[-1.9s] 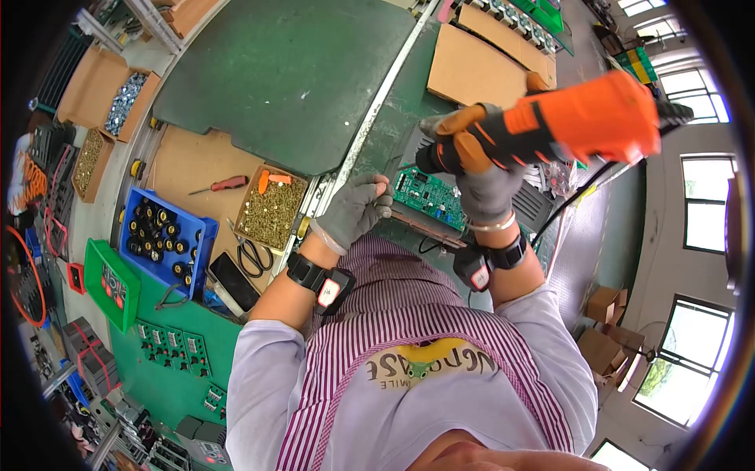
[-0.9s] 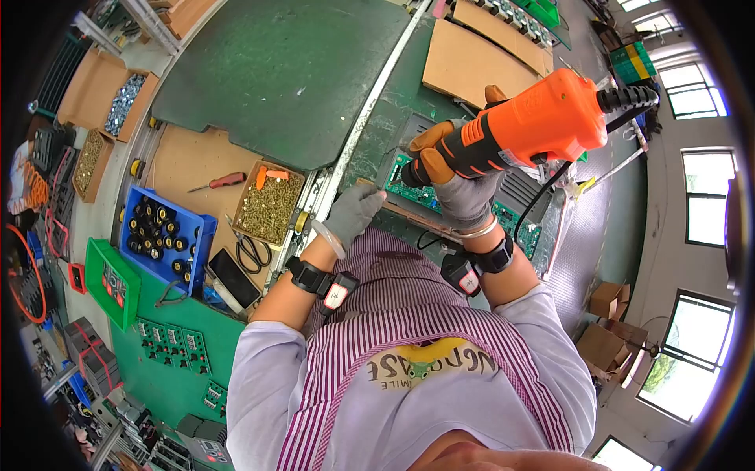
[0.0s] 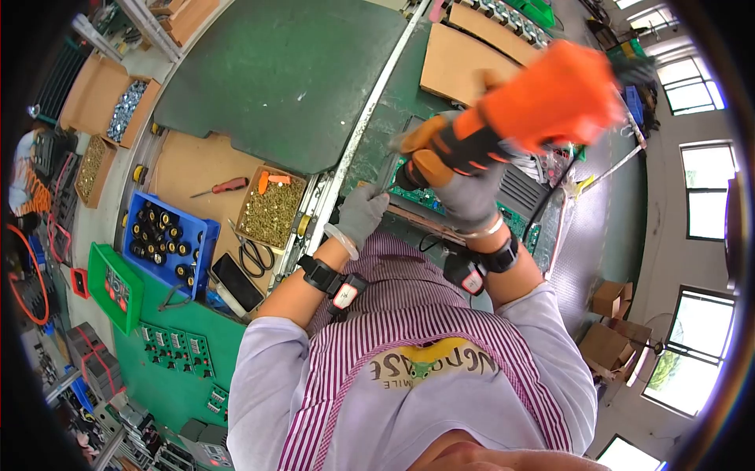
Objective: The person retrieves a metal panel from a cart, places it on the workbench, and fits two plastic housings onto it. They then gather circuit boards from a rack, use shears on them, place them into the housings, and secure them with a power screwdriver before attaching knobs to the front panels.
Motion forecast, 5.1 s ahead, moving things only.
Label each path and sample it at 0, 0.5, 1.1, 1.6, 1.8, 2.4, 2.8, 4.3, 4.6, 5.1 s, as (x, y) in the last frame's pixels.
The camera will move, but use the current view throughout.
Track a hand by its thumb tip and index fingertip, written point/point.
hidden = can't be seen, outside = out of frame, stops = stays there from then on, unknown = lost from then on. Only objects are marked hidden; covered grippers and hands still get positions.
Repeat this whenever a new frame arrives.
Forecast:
orange power screwdriver: (519, 119) (676, 317) (575, 226) (567, 228) stops
left hand: (385, 194)/(382, 197) (266, 198)/(269, 194) (352, 172)/(348, 170) (383, 174)/(375, 186) (390, 176)/(377, 180) (392, 177)/(381, 178) (391, 177)/(382, 175) (394, 176)/(388, 170) (400, 175)/(393, 171) (361, 167)/(354, 162)
right hand: (414, 153)/(419, 142) (667, 303)/(666, 291) (548, 236)/(562, 229) (540, 196)/(545, 194) (579, 183)/(578, 181) (597, 164)/(594, 143) (441, 168)/(436, 154) (540, 146)/(537, 144) (502, 151)/(500, 141) (528, 139)/(520, 127)

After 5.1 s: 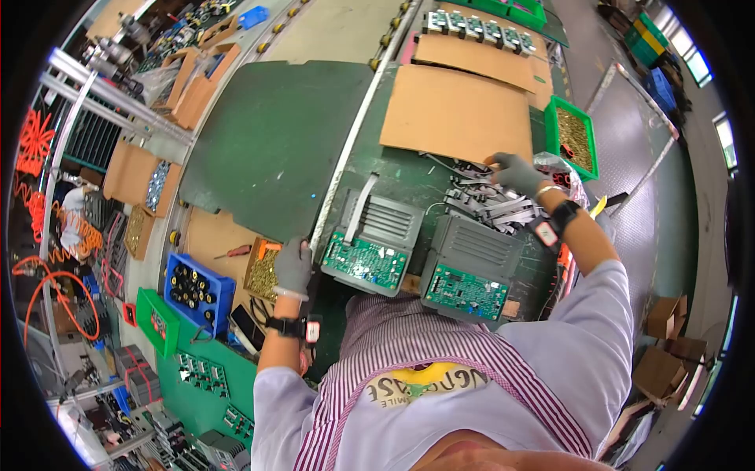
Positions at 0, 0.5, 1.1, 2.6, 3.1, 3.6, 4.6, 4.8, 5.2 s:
gray front panel housing with circuit board: (372, 244) (372, 244) (372, 244) (268, 225) (222, 267) (229, 245) stops
gray front panel housing with circuit board: (471, 268) (471, 268) (471, 268) (463, 229) (290, 219) (298, 211) (290, 214) (287, 216) (282, 215)
gray ribbon cable: (359, 210) (359, 210) (359, 210) (252, 204) hidden hidden hidden hidden hidden
gray ribbon cable: hidden (529, 185) (468, 236) (458, 191) (357, 236) (306, 260) (286, 260) (281, 262) (275, 264)
left hand: (307, 244)/(304, 239) (302, 250)/(297, 227) (285, 307)/(279, 288) (255, 276)/(243, 222) (194, 254)/(207, 261) (225, 238)/(223, 231) (278, 208)/(272, 197) (282, 199)/(278, 191) (286, 193)/(279, 192)
right hand: (492, 180)/(486, 167) (525, 234)/(528, 225) (464, 287)/(466, 280) (475, 299)/(469, 222) (255, 201)/(264, 206) (270, 185)/(275, 174) (566, 179)/(566, 175) (554, 185)/(551, 181) (552, 187)/(561, 182)

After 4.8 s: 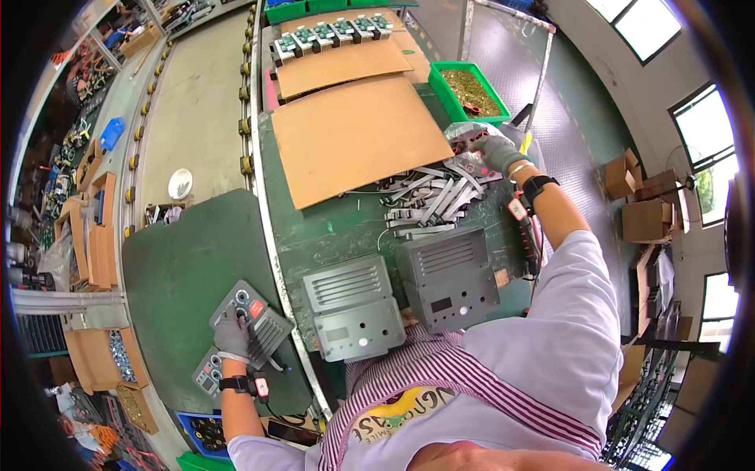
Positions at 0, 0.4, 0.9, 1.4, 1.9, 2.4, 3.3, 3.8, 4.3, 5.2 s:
red and black knob: hidden hidden hidden hidden hidden hidden (196, 373) (209, 374) stops
red and black knob: hidden hidden hidden hidden hidden hidden (242, 415) (229, 425) (231, 419) (224, 406)
left hand: (241, 315)/(232, 310) (240, 307)/(233, 309) (243, 290)/(243, 294) (265, 343)/(259, 340) (279, 370)/(276, 364) (244, 377)/(270, 349) (228, 411)/(237, 404) (218, 421)/(224, 415) (220, 414)/(227, 407) (223, 409)/(224, 407)
right hand: (479, 153)/(473, 150) (474, 153)/(479, 141) (468, 142)/(456, 135) (466, 139)/(451, 136) (474, 136)/(462, 119) (300, 389)/(266, 391) (201, 381)/(200, 370) (212, 376)/(206, 372) stops

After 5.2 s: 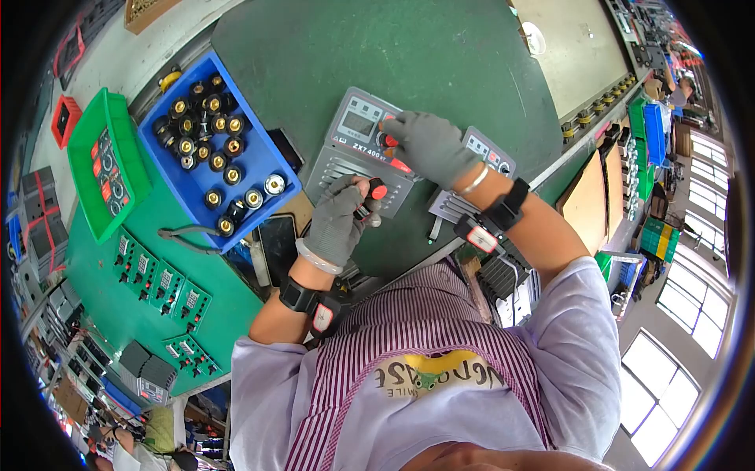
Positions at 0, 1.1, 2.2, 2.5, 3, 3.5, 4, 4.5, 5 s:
red and black knob: (377, 191) (411, 138) stops
red and black knob: hidden (396, 205) (515, 178) (496, 174) stops
red and black knob: hidden hidden (453, 222) (454, 224) (458, 220) (479, 223) (499, 226) (516, 176) (507, 171)
left hand: (359, 185)/(366, 187) (388, 187)/(401, 195) (461, 226)/(465, 219) (455, 216)/(460, 217) (463, 216)/(460, 224) (468, 206)/(463, 219) (494, 217)/(494, 222) (468, 208)/(464, 210) (465, 206)/(462, 208)
right hand: (394, 150)/(392, 129) (419, 149)/(421, 132) (509, 188)/(512, 171) (498, 185)/(496, 171) (494, 181)/(496, 174) (493, 208)/(496, 186) (498, 235)/(496, 209) (518, 183)/(518, 172) (508, 179)/(510, 170)

